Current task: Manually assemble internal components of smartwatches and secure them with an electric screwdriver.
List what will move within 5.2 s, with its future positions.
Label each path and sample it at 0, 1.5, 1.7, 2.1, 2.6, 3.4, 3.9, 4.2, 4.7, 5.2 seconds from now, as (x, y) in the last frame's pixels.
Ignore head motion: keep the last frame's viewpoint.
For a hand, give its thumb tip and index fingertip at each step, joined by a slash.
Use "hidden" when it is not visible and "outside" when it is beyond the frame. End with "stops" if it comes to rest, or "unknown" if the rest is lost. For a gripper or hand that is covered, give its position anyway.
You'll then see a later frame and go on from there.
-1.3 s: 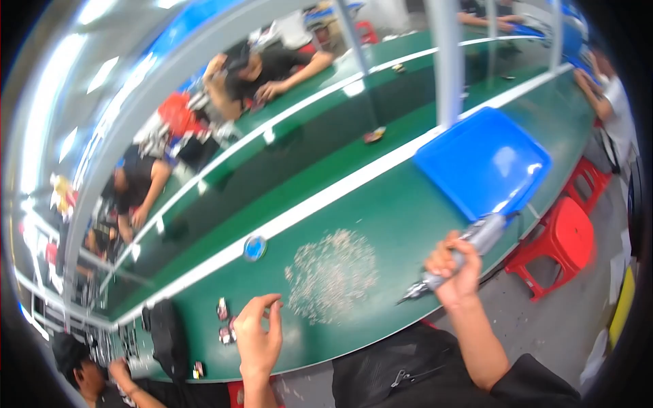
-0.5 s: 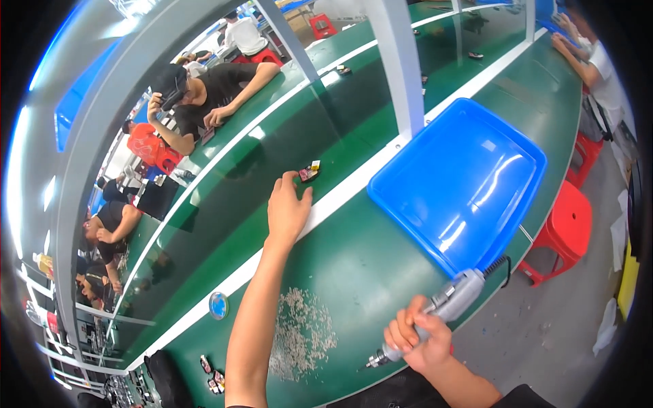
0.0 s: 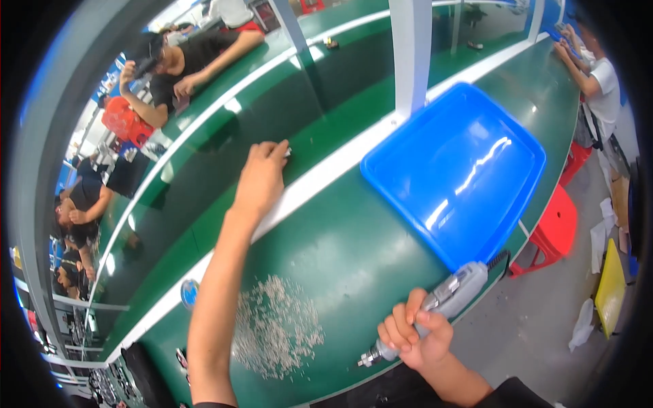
grey electric screwdriver: (431, 311) (428, 358) (444, 355) (445, 333) (410, 350) (436, 321) (437, 320) (448, 316) (453, 309) (428, 353)
black smartwatch case with red board: (286, 153) (378, 350) (378, 353) (379, 354) (383, 352) (206, 373) (196, 374) stops
left hand: (281, 164)/(285, 145) (361, 365)/(370, 347) (357, 367)/(368, 350) (355, 371)/(367, 349) (358, 371)/(371, 350) (225, 380)/(210, 361) (237, 348)/(236, 342) (239, 349)/(234, 351) (238, 364)/(237, 364) (322, 401)/(314, 398)
right hand: (423, 312)/(415, 322) (417, 366)/(407, 367) (481, 344)/(452, 352) (486, 303)/(449, 327) (434, 344)/(418, 355) (453, 289)/(452, 301) (454, 289)/(451, 301) (460, 287)/(464, 293) (460, 285)/(465, 287) (438, 342)/(445, 338)

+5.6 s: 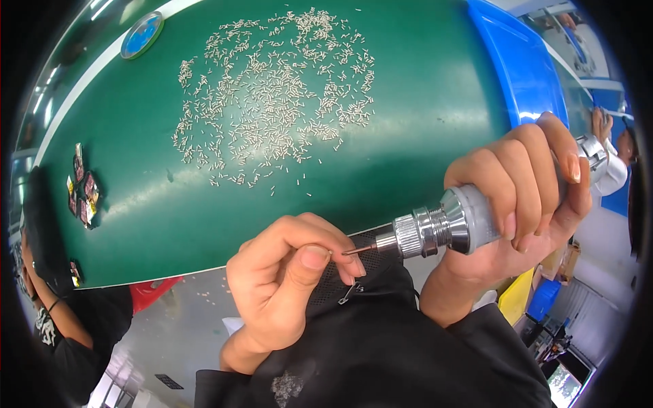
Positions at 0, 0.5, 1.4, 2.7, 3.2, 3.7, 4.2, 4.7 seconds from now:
grey electric screwdriver: (510, 202) (510, 192) (506, 167) (514, 192) (496, 203) (490, 202) (543, 203) (549, 163)
black smartwatch case with red board: hidden hidden outside (486, 114) (477, 130) (469, 152) (466, 169) (451, 174)
tiny silver screw: (340, 253) (343, 241) (405, 192) hidden hidden hidden hidden hidden
left hand: (317, 248)/(341, 253) (335, 235)/(342, 248) (384, 78)/(378, 69) (422, 145)/(446, 115) (420, 153)/(442, 127) (424, 186)/(448, 157) (419, 188)/(453, 159) (408, 188)/(440, 161)
right hand: (589, 175)/(573, 180) (579, 156)/(563, 169) (523, 149)/(515, 152) (509, 196)/(498, 202) (485, 207)/(475, 218) (469, 203)/(461, 209) (562, 207)/(538, 221) (588, 150)/(566, 153)

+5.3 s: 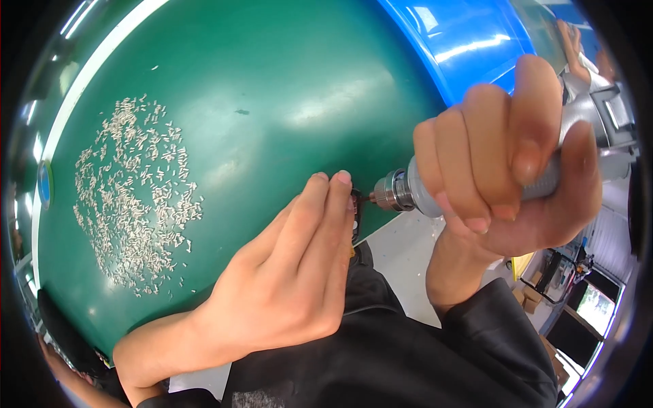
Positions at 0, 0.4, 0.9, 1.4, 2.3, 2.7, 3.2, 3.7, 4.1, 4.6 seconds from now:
grey electric screwdriver: (505, 168) (515, 180) (495, 166) (461, 171) (460, 181) (445, 252) (487, 302) (500, 291) (417, 316) (420, 319)
black smartwatch case with red board: (354, 212) (193, 261) (103, 284) (70, 317) stops
tiny silver screw: hidden hidden hidden hidden hidden (210, 312) (216, 326) (224, 341) (231, 354) (226, 346)
left hand: (303, 246)/(332, 202) (350, 258)/(342, 206) (102, 313)/(76, 293) (78, 208)/(70, 192) (105, 253)/(99, 249) (206, 314)/(196, 306) (192, 371)/(210, 357) (237, 347)/(254, 341) (216, 362)/(255, 346) (241, 322)/(252, 322)
right hand: (593, 128)/(541, 164) (573, 184)/(542, 184) (524, 133)/(502, 145) (494, 133)/(481, 149) (491, 149)/(472, 166) (585, 190)/(547, 209) (490, 292)/(436, 335) (615, 215)/(600, 276) (612, 300)/(575, 318) (612, 294)/(561, 321)

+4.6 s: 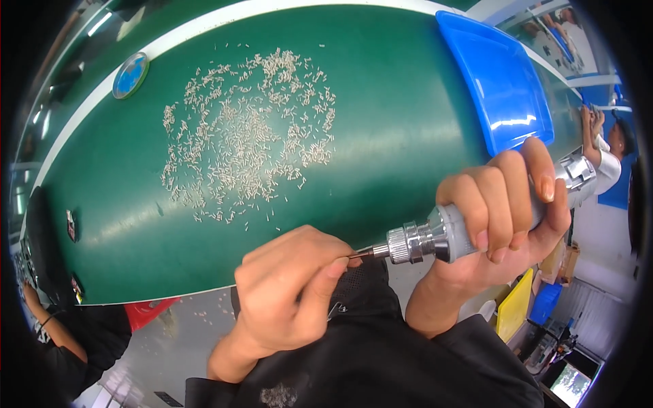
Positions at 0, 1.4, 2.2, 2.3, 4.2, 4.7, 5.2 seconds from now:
grey electric screwdriver: (495, 216) (504, 199) (467, 235) (469, 239) (508, 190) (478, 199) (479, 199)
black smartwatch case with red board: hidden outside (424, 189) (422, 194) (171, 210) (65, 200) (65, 200)
tiny silver screw: (349, 257) (409, 242) hidden hidden hidden hidden hidden
left hand: (344, 255)/(348, 260) outside (393, 205)/(421, 178) (391, 209)/(420, 182) (180, 239)/(187, 186) (164, 151)/(163, 136) (156, 137)/(154, 133)
right hand: (566, 185)/(549, 194) (506, 185)/(494, 193) (466, 219)/(449, 231) (465, 222)/(448, 233) (545, 168)/(533, 176) (505, 170)/(496, 181) (508, 172)/(498, 186)

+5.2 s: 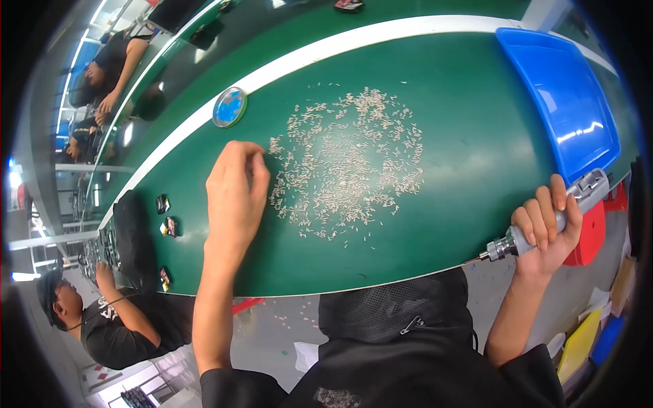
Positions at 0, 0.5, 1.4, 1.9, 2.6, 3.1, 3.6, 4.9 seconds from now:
grey electric screwdriver: (546, 220) (546, 228) (524, 250) (537, 213) (545, 214) (542, 246) (537, 247) (572, 201)
black smartwatch case with red board: (349, 5) (349, 5) (349, 5) (349, 5) (342, 20) (508, 204) (506, 211) (494, 221)
tiny silver screw: hidden hidden (404, 275) (432, 248) (458, 249) hidden hidden hidden
left hand: (262, 160)/(260, 157) (276, 177)/(280, 171) (398, 271)/(402, 275) (370, 211)/(365, 180) (331, 43)/(333, 21) (464, 227)/(486, 196) (464, 233)/(484, 211) (454, 238)/(473, 218)
right hand: (572, 192)/(562, 207) (573, 196)/(564, 212) (591, 223)/(573, 231) (578, 183)/(566, 196) (551, 204)/(540, 210) (532, 249)/(525, 254) (512, 248)/(504, 251) (617, 173)/(594, 192)

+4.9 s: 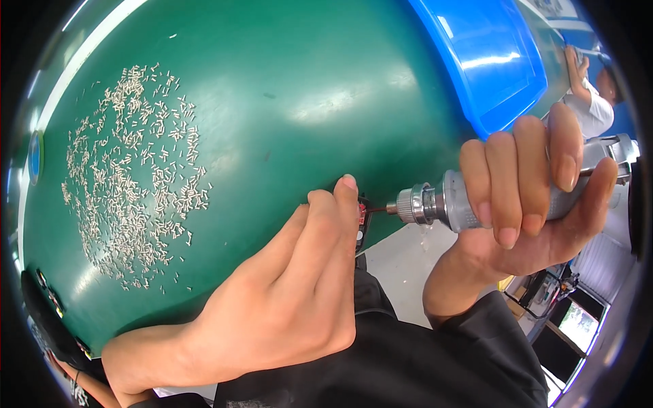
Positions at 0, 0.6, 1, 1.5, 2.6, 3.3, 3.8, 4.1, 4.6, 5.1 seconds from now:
grey electric screwdriver: (520, 189) (559, 222) (537, 150) (416, 118) (240, 382) (185, 361) (199, 361) (196, 359) (199, 359) (209, 385)
black smartwatch case with red board: (360, 220) (365, 209) (94, 251) (35, 258) stops
black smartwatch case with red board: (84, 348) (84, 348) (84, 348) (84, 348) (148, 313) (166, 314) stops
left hand: (304, 243)/(326, 212) (307, 245)/(314, 212) (273, 268)/(259, 246) (92, 347)/(75, 348) (165, 325)/(132, 313) (176, 327)/(147, 309) (176, 328)/(149, 310) (181, 331)/(155, 312) (178, 332)/(152, 309) (174, 323)/(151, 308)
right hand: (615, 163)/(571, 187) (617, 225)/(561, 216) (589, 143)/(567, 131) (439, 54)/(433, 71) outside (183, 378)/(186, 361) (190, 374)/(191, 359) (189, 372)/(194, 357) (191, 374)/(184, 362) outside

